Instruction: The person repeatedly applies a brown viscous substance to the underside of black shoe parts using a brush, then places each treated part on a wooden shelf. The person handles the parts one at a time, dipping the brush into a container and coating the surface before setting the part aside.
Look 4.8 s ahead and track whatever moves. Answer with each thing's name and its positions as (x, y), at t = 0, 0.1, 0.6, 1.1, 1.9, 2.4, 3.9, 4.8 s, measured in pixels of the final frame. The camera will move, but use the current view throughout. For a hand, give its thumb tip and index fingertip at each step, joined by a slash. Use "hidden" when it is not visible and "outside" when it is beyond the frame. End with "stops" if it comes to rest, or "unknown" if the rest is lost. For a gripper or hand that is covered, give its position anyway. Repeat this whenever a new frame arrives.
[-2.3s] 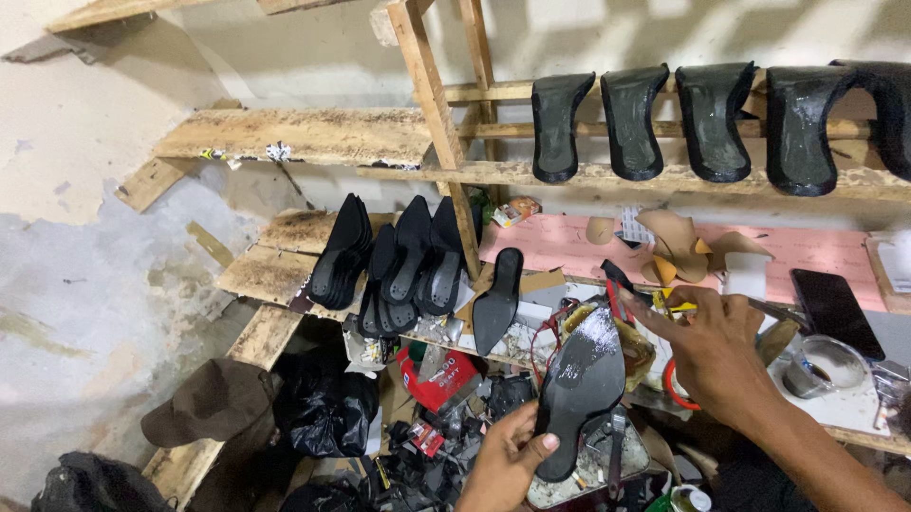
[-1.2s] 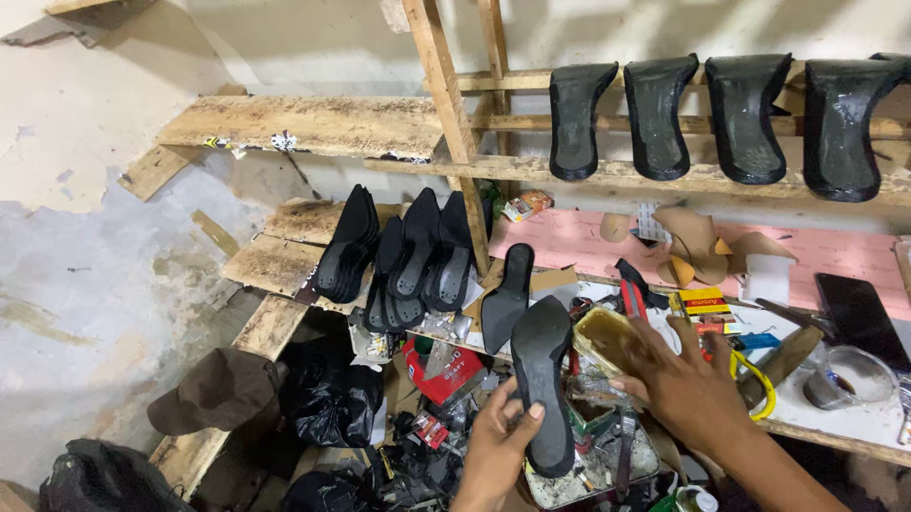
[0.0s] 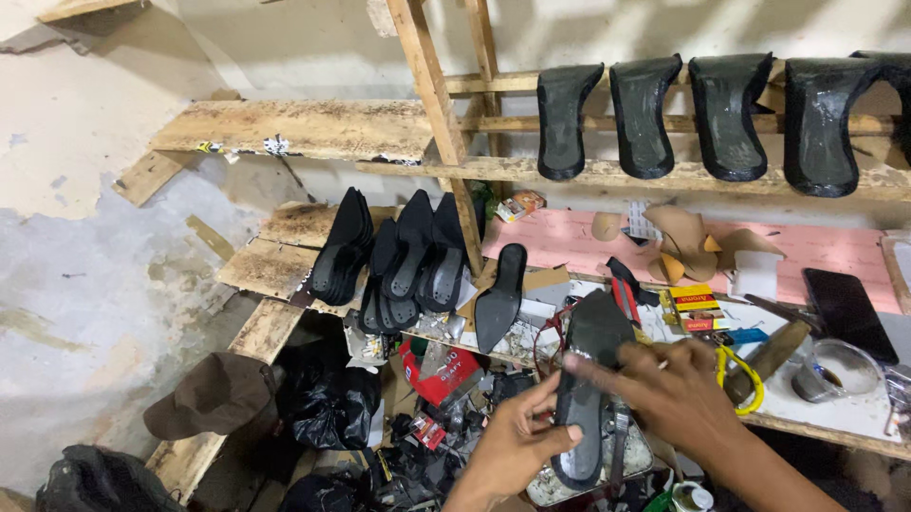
black pointed shoe sole: (588, 387) (578, 372) (573, 371) (541, 345) (520, 343) (542, 319) (487, 335) (581, 351)
left hand: (577, 437)/(562, 370) (571, 425)/(553, 358) (561, 417)/(550, 358) (543, 385)/(523, 355) (546, 367)/(519, 354) (500, 360)/(462, 323) (467, 403)/(458, 376) (567, 431)/(571, 369)
right hand: (652, 385)/(575, 361) (648, 395)/(571, 370) (646, 403)/(576, 372) (617, 408)/(602, 369) (637, 411)/(604, 395) (633, 398)/(645, 377) (607, 375)/(615, 322) (649, 376)/(562, 337)

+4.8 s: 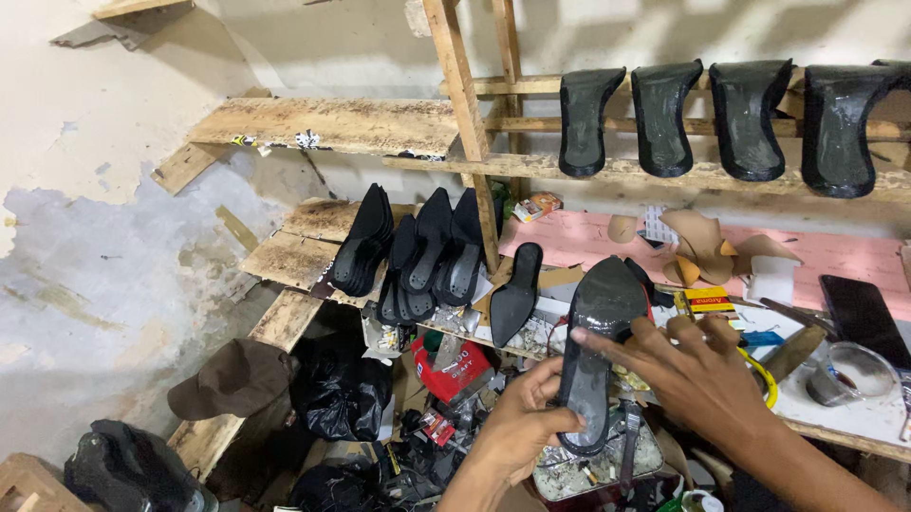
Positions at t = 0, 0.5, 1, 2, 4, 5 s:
black pointed shoe sole: (595, 348) (574, 335) (580, 342) (565, 342) outside outside
black shoe sole with tan tip: (430, 239) (430, 239) (430, 239) (430, 239) (430, 238) (403, 272)
left hand: (579, 425)/(584, 365) (531, 348)/(573, 345) (561, 392)/(563, 346) (548, 402)/(541, 353) (424, 267)/(425, 247) (400, 322)/(388, 311)
right hand: (662, 375)/(576, 333) (656, 398)/(571, 388) (650, 392)/(583, 386) (662, 373)/(580, 343) (680, 379)/(673, 335) (597, 347)/(585, 297)

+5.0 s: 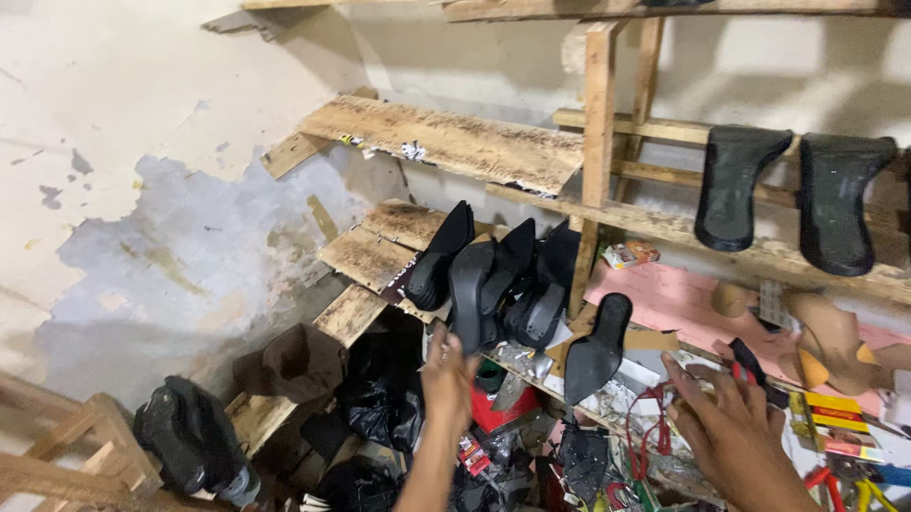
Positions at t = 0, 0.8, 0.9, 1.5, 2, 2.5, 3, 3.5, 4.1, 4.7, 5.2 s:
black shoe sole with tan tip: (471, 292) (679, 426) (606, 371) (568, 491) (622, 446) (662, 454) (663, 450) (656, 449) (645, 481) (648, 455) (613, 470)
left hand: (460, 344)/(448, 328) (573, 422)/(587, 399) (581, 436)/(580, 407) (545, 452)/(543, 433) (627, 463)/(611, 411) (661, 489)/(648, 431) (652, 484)/(648, 428) (651, 487)/(642, 430) (642, 487)/(659, 459) (643, 483)/(638, 447) (626, 503)/(617, 440)
right hand: (675, 423)/(670, 365) (854, 438)/(888, 374) (787, 442)/(808, 384) (727, 472)/(727, 433) (742, 486)/(749, 454) (730, 479)/(717, 419) (711, 468)/(713, 418) (749, 476)/(703, 422) (747, 494)/(705, 459) (738, 474)/(662, 421) (734, 473)/(746, 436)

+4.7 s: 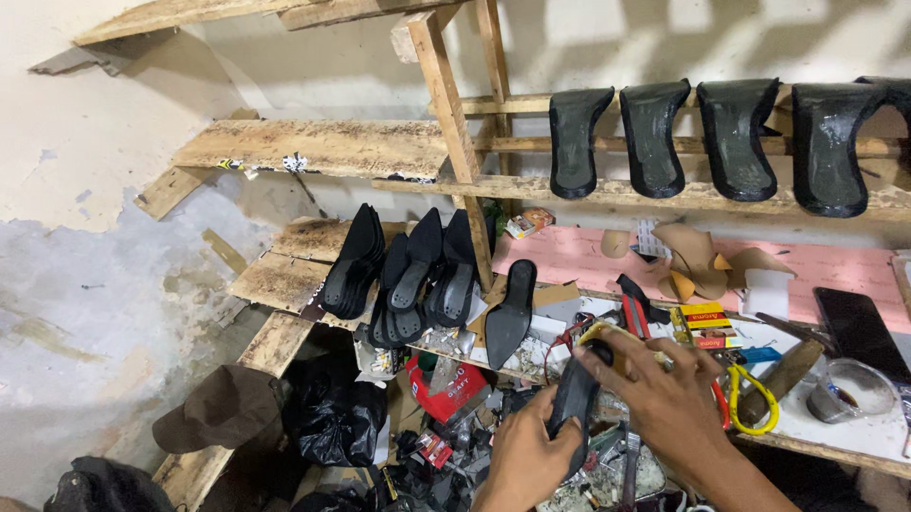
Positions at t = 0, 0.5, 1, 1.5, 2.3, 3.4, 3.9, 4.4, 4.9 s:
black shoe sole with tan tip: (575, 398) (549, 420) (589, 424) (575, 409) (555, 393) (548, 360) (517, 353) (507, 347) (571, 415)
left hand: (571, 423)/(565, 393) (559, 445)/(547, 392) (582, 470)/(574, 402) (553, 440)/(562, 378) (562, 427)/(542, 378) (567, 396)/(546, 352) (553, 380)/(514, 348) (497, 354)/(457, 315) (570, 383)/(570, 346)
right hand: (644, 391)/(575, 363) (647, 393)/(652, 359) (658, 396)/(616, 351) (650, 409)/(601, 378) (649, 381)/(636, 377) (652, 440)/(599, 420) (635, 457)/(598, 425) (625, 400)/(635, 364) (642, 392)/(599, 363)

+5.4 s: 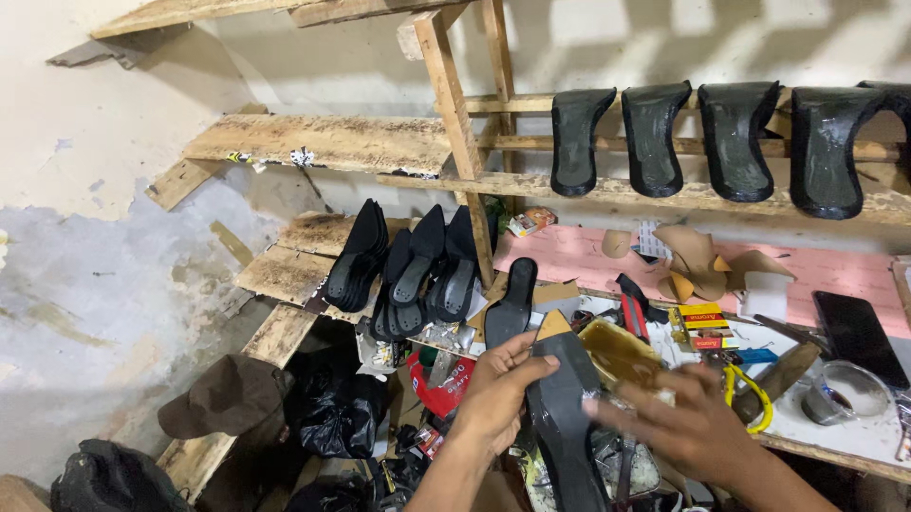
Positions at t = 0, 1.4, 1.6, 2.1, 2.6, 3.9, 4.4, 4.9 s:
black shoe sole with tan tip: (567, 412) (486, 326) (506, 364) (574, 367) (580, 374) (553, 327) (559, 359) (440, 341)
left hand: (553, 366)/(555, 335) (456, 377)/(444, 351) (501, 422)/(490, 381) (559, 452)/(565, 386) (553, 432)/(562, 385) (494, 398)/(497, 349) (404, 354)/(496, 348) (375, 321)/(419, 299)
right hand: (637, 418)/(587, 408) (619, 400)/(623, 357) (634, 393)/(639, 362) (648, 403)/(573, 354) (661, 409)/(582, 372) (698, 310)/(685, 275) (709, 318)/(665, 320) (555, 367)/(567, 326)

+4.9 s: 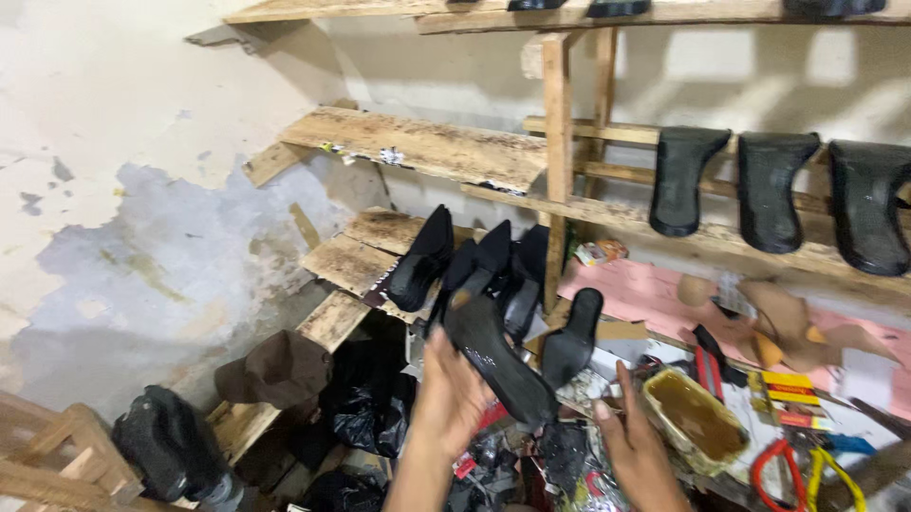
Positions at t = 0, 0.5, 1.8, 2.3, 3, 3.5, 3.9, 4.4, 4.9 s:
black shoe sole with tan tip: (495, 358) (384, 56) outside outside outside outside outside outside outside
left hand: (435, 326)/(479, 312) outside/(380, 30) outside unknown
right hand: (605, 408)/(624, 366) (576, 382)/(607, 352) (564, 399)/(584, 367) (563, 407)/(581, 377) (554, 395)/(569, 365) (552, 394)/(566, 364) (557, 398)/(579, 362) (593, 373)/(628, 332) (661, 397)/(707, 348)

